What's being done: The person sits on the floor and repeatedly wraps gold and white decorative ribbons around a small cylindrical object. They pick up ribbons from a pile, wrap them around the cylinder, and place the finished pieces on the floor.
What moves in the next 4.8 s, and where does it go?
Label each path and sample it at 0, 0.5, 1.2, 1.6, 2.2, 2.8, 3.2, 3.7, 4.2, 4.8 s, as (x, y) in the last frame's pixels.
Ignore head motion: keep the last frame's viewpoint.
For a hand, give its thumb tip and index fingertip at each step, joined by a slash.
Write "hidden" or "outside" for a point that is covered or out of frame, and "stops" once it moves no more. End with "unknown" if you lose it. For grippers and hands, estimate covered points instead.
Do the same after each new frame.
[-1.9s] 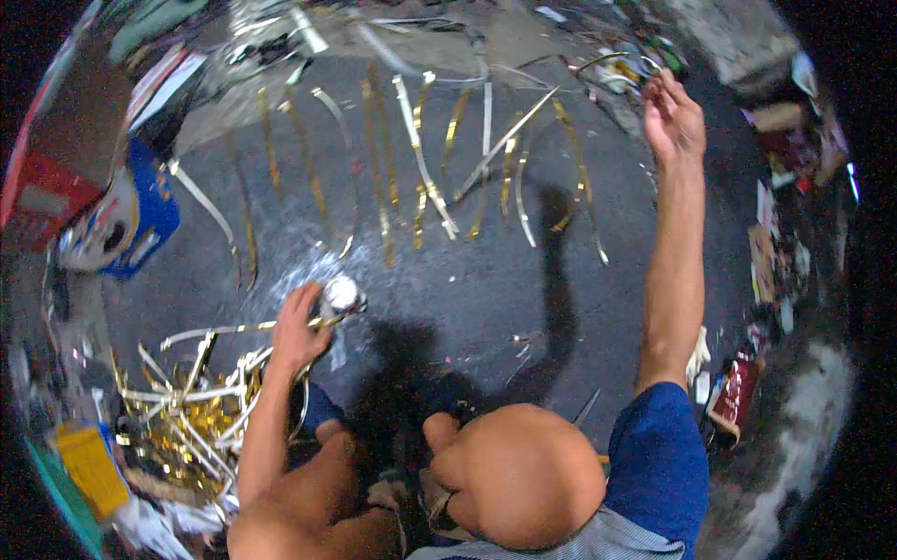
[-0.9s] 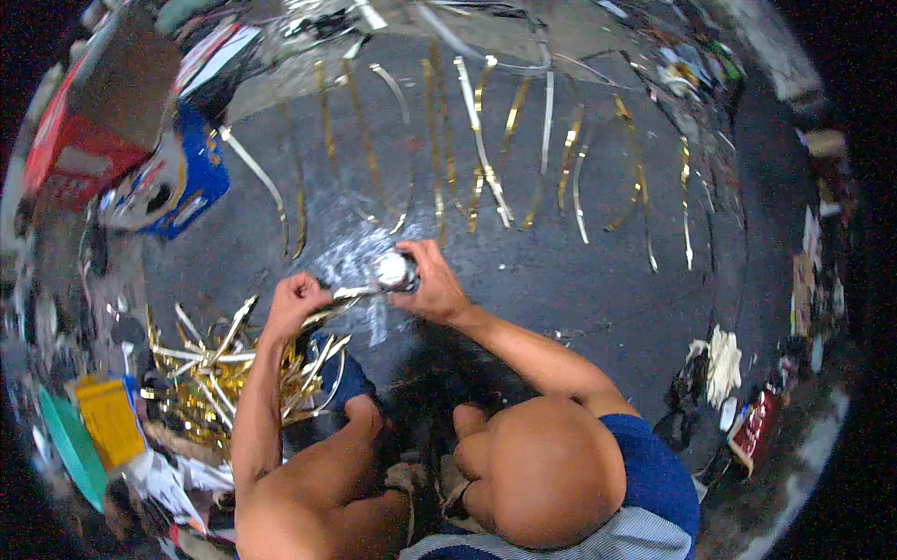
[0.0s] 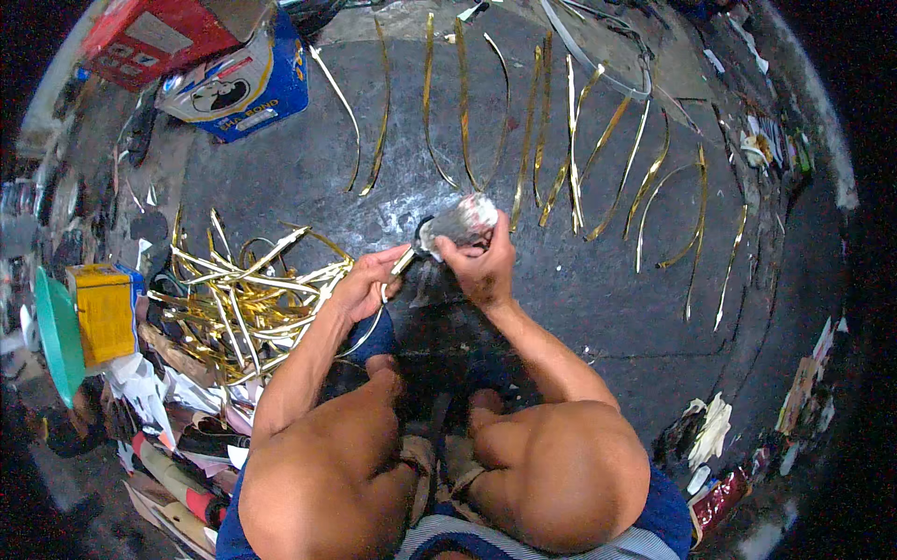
small cylindrical bottle: (460, 225) (511, 229) (459, 242) (467, 244) (444, 243) (432, 243) (454, 245) (465, 222) (518, 230) (463, 242)
gold and white ribbon: (381, 301) (351, 270) (362, 253) (366, 251) (734, 130) (734, 269) stops
gold and white ribbon: hidden hidden hidden hidden hidden (290, 235) (379, 250) (356, 289) (349, 272) (366, 269)
left hand: (395, 278)/(415, 249) (423, 247)/(428, 244) (464, 263)/(467, 226) (467, 260)/(470, 229) (458, 271)/(468, 222) (277, 235)/(270, 226) (365, 235)/(366, 227) (412, 254)/(422, 234) (432, 252)/(436, 235) (462, 263)/(466, 223)
right hand: (442, 237)/(472, 213) (495, 235)/(525, 221) (484, 253)/(496, 234) (491, 234)/(498, 231) (822, 192)/(817, 184) (705, 323)/(702, 322) (470, 263)/(486, 222) (449, 229)/(488, 201) (503, 233)/(540, 212) (467, 257)/(476, 223)

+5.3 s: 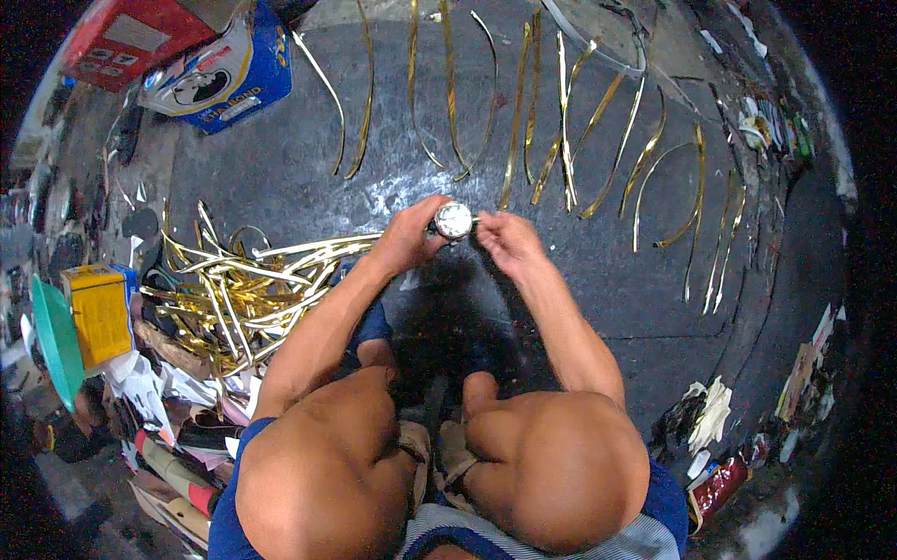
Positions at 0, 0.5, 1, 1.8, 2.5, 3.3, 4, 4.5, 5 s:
small cylindrical bottle: (451, 221) (438, 218) (428, 222) (454, 223) (467, 200) (448, 217) (451, 218) (461, 221) (461, 221)
gold and white ribbon: (343, 244) (687, 98) (749, 202) (709, 229) stops
gold and white ribbon: hidden hidden (390, 245) (337, 237) (351, 293) (347, 251) (368, 235) (648, 45) (724, 203)
left hand: (449, 237)/(452, 204) (438, 237)/(444, 198) (355, 246)/(353, 229) (387, 214)/(390, 207) (391, 256)/(416, 232) (437, 239)/(442, 199) (442, 232)/(444, 201) (414, 243)/(427, 204) (366, 240)/(368, 229)
right hand: (484, 210)/(485, 213) (802, 159)/(794, 147) (753, 275)/(750, 272) (444, 240)/(459, 196) (446, 214)/(481, 195) (445, 239)/(465, 204) (572, 202)/(583, 183) unknown

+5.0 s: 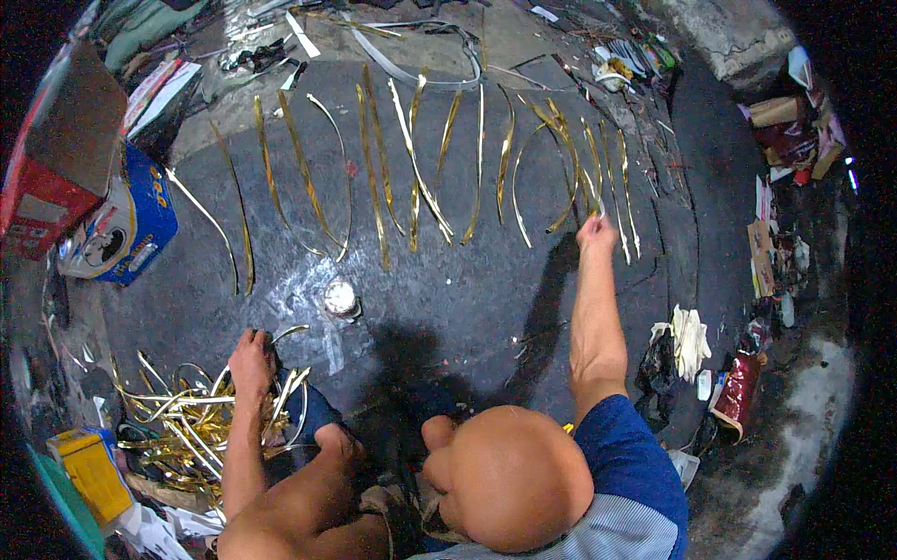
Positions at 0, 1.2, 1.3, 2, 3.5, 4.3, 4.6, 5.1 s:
small cylindrical bottle: (341, 300) (325, 288) (331, 280) (329, 299) (321, 304) (327, 303) (362, 267) (356, 271)
gold and white ribbon: (575, 157) (536, 163) stops
gold and white ribbon: (266, 347) (268, 392) (268, 390) (287, 391) (482, 57) (483, 154) stops
gold and white ribbon: hidden hidden hidden hidden (212, 389) (202, 382) (237, 376) (254, 383)
left hand: (270, 348)/(267, 338) (295, 347)/(301, 315) (291, 351)/(300, 318) (309, 324)/(306, 316) (254, 358)/(241, 322) (266, 329)/(247, 338) (297, 321)/(295, 306) (313, 346)/(317, 323)
right hand: (612, 212)/(610, 212) (315, 300)/(334, 270) (317, 297)/(337, 268) (328, 317)/(335, 282) (596, 65)/(592, 60) (340, 322)/(342, 278) (344, 275)/(365, 254) (338, 289)/(360, 264)

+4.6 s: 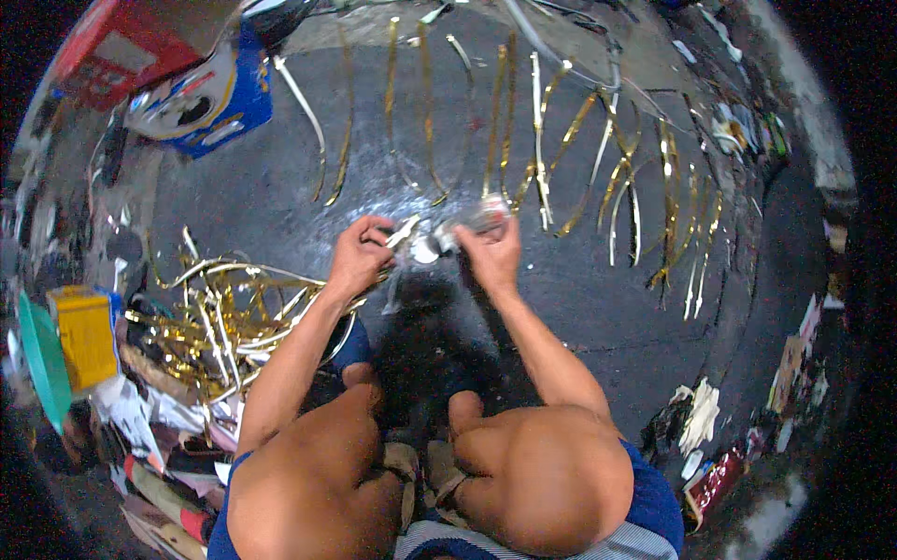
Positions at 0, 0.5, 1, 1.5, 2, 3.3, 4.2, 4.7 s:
small cylindrical bottle: (474, 224) (468, 226) (442, 238) (426, 247) (428, 247) (433, 246) (455, 217) (446, 233)
gold and white ribbon: (301, 280) (315, 293) (316, 287) (308, 285) (319, 277) (485, 129) stops
gold and white ribbon: hidden hidden hidden hidden hidden (332, 267) (373, 260) (405, 216)
left hand: (389, 250)/(393, 235) (396, 281)/(409, 260) (403, 252)/(403, 241) (420, 262)/(422, 231) (415, 257)/(423, 231) (342, 266)/(341, 260) (368, 273)/(393, 248) (398, 251)/(399, 250)
right hand: (458, 225)/(485, 213) (447, 236)/(478, 220) (429, 255)/(457, 220) (448, 247)/(455, 231) (499, 229)/(509, 226) (515, 234)/(513, 230) (435, 229)/(466, 216) (427, 248)/(459, 220)

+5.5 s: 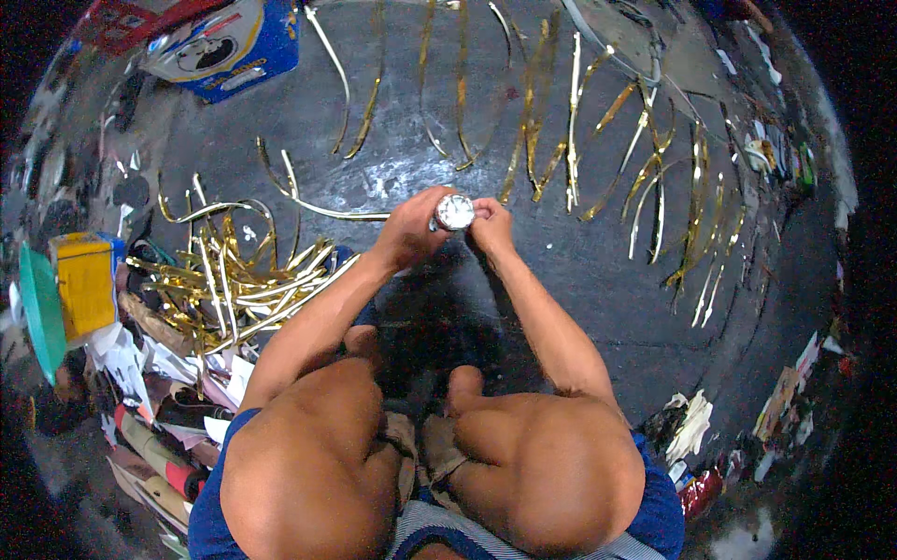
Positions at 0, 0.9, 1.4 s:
gold and white ribbon: (357, 216) (530, 33) (501, 62)
gold and white ribbon: (297, 217) (297, 217) (317, 191)
left hand: (452, 228)/(456, 195) (439, 233)/(445, 191) (323, 196)/(312, 182)

